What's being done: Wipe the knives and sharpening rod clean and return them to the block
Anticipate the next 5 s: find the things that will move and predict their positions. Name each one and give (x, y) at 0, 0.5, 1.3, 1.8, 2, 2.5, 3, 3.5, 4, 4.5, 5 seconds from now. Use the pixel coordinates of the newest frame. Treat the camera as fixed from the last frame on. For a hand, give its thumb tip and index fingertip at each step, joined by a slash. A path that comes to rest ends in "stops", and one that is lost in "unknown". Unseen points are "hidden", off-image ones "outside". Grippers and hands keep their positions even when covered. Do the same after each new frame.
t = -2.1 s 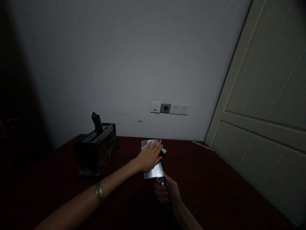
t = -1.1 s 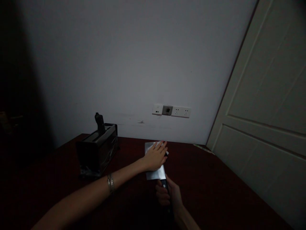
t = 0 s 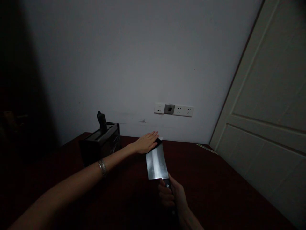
steel cleaver with black handle: (158, 169) (160, 168) (165, 166) (161, 168) (163, 166) (162, 167) (161, 168) (161, 168) (159, 170) stops
black and white cleaning cloth: (153, 142) (154, 147) (162, 161) (163, 152) (164, 154) (165, 159) (164, 160) (162, 160) (155, 146) (153, 146) (161, 164)
left hand: (157, 144)/(159, 136) (158, 154)/(162, 143) (167, 172)/(172, 158) (170, 161)/(172, 149) unknown
right hand: (167, 174)/(164, 185) (169, 173)/(166, 183) (173, 171)/(169, 180) (170, 172)/(167, 182) (172, 172)/(168, 182) (171, 172)/(167, 182) (169, 173)/(165, 183) (169, 173)/(166, 183) (168, 174)/(165, 184) (167, 175)/(164, 185) (167, 175)/(163, 186)

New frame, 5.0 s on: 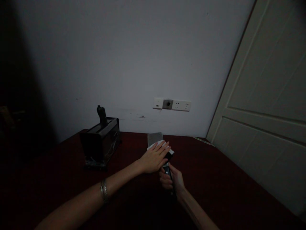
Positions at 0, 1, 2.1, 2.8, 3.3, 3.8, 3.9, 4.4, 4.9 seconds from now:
steel cleaver with black handle: (159, 158) (159, 158) (161, 147) (154, 149) (150, 144) (149, 142) (148, 143) (151, 145) (155, 147)
black and white cleaning cloth: (162, 152) (139, 150) (133, 170) (133, 170) (133, 170) (145, 163) (152, 161) (180, 123) (159, 124)
left hand: (168, 160)/(171, 148) (140, 147)/(140, 149) (154, 155)/(159, 166) (150, 153)/(153, 166) (143, 148)/(145, 162) (141, 148)/(142, 163) (141, 148)/(143, 162) (143, 151)/(145, 166) (145, 153)/(149, 170)
right hand: (167, 163)/(164, 172) (167, 161)/(164, 169) (161, 153)/(156, 158) (161, 154)/(151, 163) (148, 168)/(146, 162) (146, 162)/(146, 162) (153, 157)/(153, 157) (181, 120)/(181, 119) (158, 133)/(151, 121)

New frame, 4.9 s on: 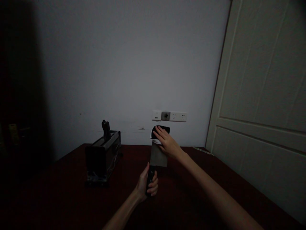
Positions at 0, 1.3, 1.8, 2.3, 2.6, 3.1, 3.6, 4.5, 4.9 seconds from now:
black and white cleaning cloth: (160, 134) (157, 137) (158, 135) (159, 134) (156, 142) (158, 141) (162, 138) (163, 136) (158, 145)
right hand: (160, 143)/(153, 132) (155, 147)/(149, 135) (156, 145)/(150, 133) (157, 143)/(151, 132) (155, 152)/(148, 140) (158, 152)/(150, 140) (160, 148)/(153, 137) (162, 146)/(156, 134) (158, 155)/(151, 143)

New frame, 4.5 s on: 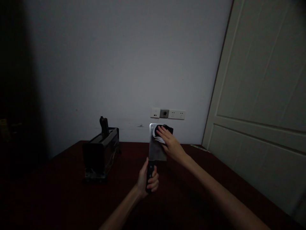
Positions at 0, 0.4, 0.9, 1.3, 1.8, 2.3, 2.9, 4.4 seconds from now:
black and white cleaning cloth: (163, 133) (158, 142) (158, 146) (154, 157) (156, 157) (162, 155) (161, 151) (164, 132)
right hand: (161, 143)/(155, 131) (158, 152)/(150, 140) (158, 155)/(149, 143) (156, 167)/(147, 154) (156, 167)/(149, 154) (164, 166)/(155, 153) (161, 162)/(153, 152) (161, 135)/(156, 129)

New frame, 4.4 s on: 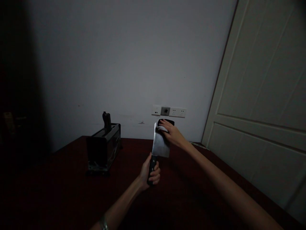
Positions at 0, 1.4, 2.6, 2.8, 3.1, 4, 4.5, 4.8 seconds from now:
black and white cleaning cloth: (165, 127) (159, 139) (159, 140) (158, 140) (159, 140) (160, 140) (160, 139) (163, 138)
left hand: (152, 154)/(155, 169) (149, 150)/(152, 165) (157, 162)/(154, 165) (157, 162)/(154, 164) (157, 161)/(153, 165) (151, 152)/(155, 165) (151, 152)/(155, 165) (151, 151)/(159, 163)
right hand: (162, 131)/(157, 124) (156, 149)/(152, 145) (157, 151)/(153, 146) (154, 150)/(152, 145) (156, 150)/(153, 146) (156, 150)/(154, 145) (155, 149)/(153, 144) (163, 136)/(162, 134)

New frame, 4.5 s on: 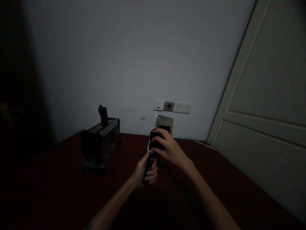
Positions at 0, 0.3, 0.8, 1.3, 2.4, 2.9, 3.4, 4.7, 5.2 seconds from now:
steel cleaver with black handle: (160, 143) (159, 144) (158, 143) (154, 144) (151, 136) (150, 137) (150, 137) (151, 143) (154, 145)
black and white cleaning cloth: (159, 138) (163, 137) (176, 130) (178, 129) (160, 140) (159, 140) (161, 142) (173, 169) (173, 169)
left hand: (150, 152)/(153, 167) (149, 151)/(158, 164) (153, 154)/(157, 162) (160, 158)/(157, 161) (155, 157)/(155, 159) (154, 157)/(154, 159) (154, 156)/(153, 158) (156, 154)/(157, 159) (158, 154)/(162, 159)
right hand: (153, 149)/(151, 143) (163, 135)/(162, 132) (182, 123)/(179, 123) (187, 122)/(184, 122) (154, 151)/(153, 148) (155, 151)/(152, 147) (157, 144)/(155, 143) (160, 173)/(158, 181) (154, 169)/(151, 167)

